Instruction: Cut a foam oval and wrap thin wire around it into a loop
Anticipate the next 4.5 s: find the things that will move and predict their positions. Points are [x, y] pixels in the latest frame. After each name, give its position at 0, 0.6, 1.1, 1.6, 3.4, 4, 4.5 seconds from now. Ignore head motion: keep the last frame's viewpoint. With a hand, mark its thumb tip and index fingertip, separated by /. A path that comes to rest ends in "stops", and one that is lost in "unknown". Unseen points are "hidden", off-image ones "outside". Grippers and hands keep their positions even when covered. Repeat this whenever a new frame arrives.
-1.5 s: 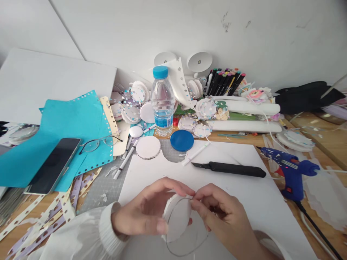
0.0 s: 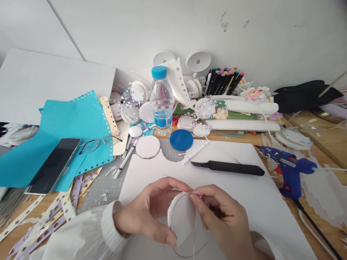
white foam oval: [181, 219] [176, 214] [166, 194] [172, 197] [167, 192] [171, 196] [172, 197]
thin silver wire: [188, 223] [181, 216] [175, 205] [183, 207] [189, 179] stops
blue hot glue gun: [289, 167] [289, 167] [289, 167] [289, 167] hidden [232, 197] [232, 200]
left hand: [176, 259]/[189, 192] [165, 251]/[179, 189] [154, 199]/[171, 175] [164, 192]/[177, 182] [156, 194]/[168, 171] [164, 214]/[173, 176] [165, 218]/[174, 177]
right hand: [193, 195]/[191, 203] [192, 202]/[185, 188] [191, 202]/[192, 210] [200, 193]/[191, 199] unknown

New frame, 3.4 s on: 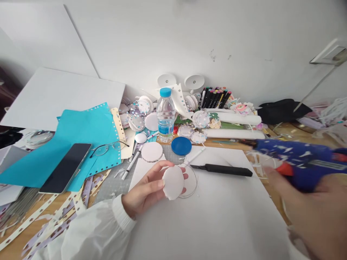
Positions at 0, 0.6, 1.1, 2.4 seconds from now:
left hand: [165, 183]/[173, 167] [172, 197]/[177, 171] [172, 200]/[177, 172] [167, 189]/[174, 168]

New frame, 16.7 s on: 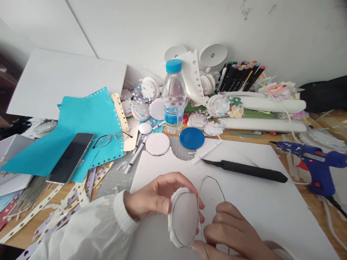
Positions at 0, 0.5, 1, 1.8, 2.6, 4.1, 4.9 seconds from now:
white foam oval: [183, 217] [184, 217] [184, 216] [187, 213] [182, 199] [186, 206] [190, 213]
thin silver wire: [201, 213] [203, 213] [203, 213] [205, 209] [199, 195] [190, 208] [190, 211]
left hand: [169, 207]/[195, 193] [171, 204]/[196, 194] [171, 202]/[197, 194] [171, 239]/[201, 195] [167, 207]/[197, 184] [174, 214]/[205, 192] [177, 237]/[206, 195]

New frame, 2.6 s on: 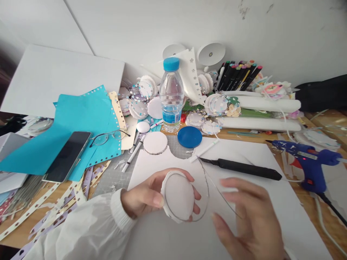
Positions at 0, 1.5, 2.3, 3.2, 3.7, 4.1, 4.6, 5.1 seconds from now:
white foam oval: [178, 196] [182, 203] [186, 210] [186, 206] [187, 204] [193, 189] [191, 191] [188, 216]
thin silver wire: [195, 193] [186, 206] [186, 208] [187, 198] [191, 203] [197, 190] [193, 189] [190, 204]
left hand: [163, 204]/[193, 182] [170, 211]/[201, 190] [173, 234]/[201, 193] [174, 181]/[202, 222] [175, 186]/[195, 215] [180, 197]/[188, 206] [182, 196]/[182, 210] outside/[196, 191]
right hand: [216, 208]/[223, 195] [202, 204]/[200, 205] [208, 201]/[208, 208] [212, 207]/[200, 209] [199, 211]/[203, 213] [202, 195]/[208, 201] [201, 198]/[206, 201] [197, 206]/[199, 210]

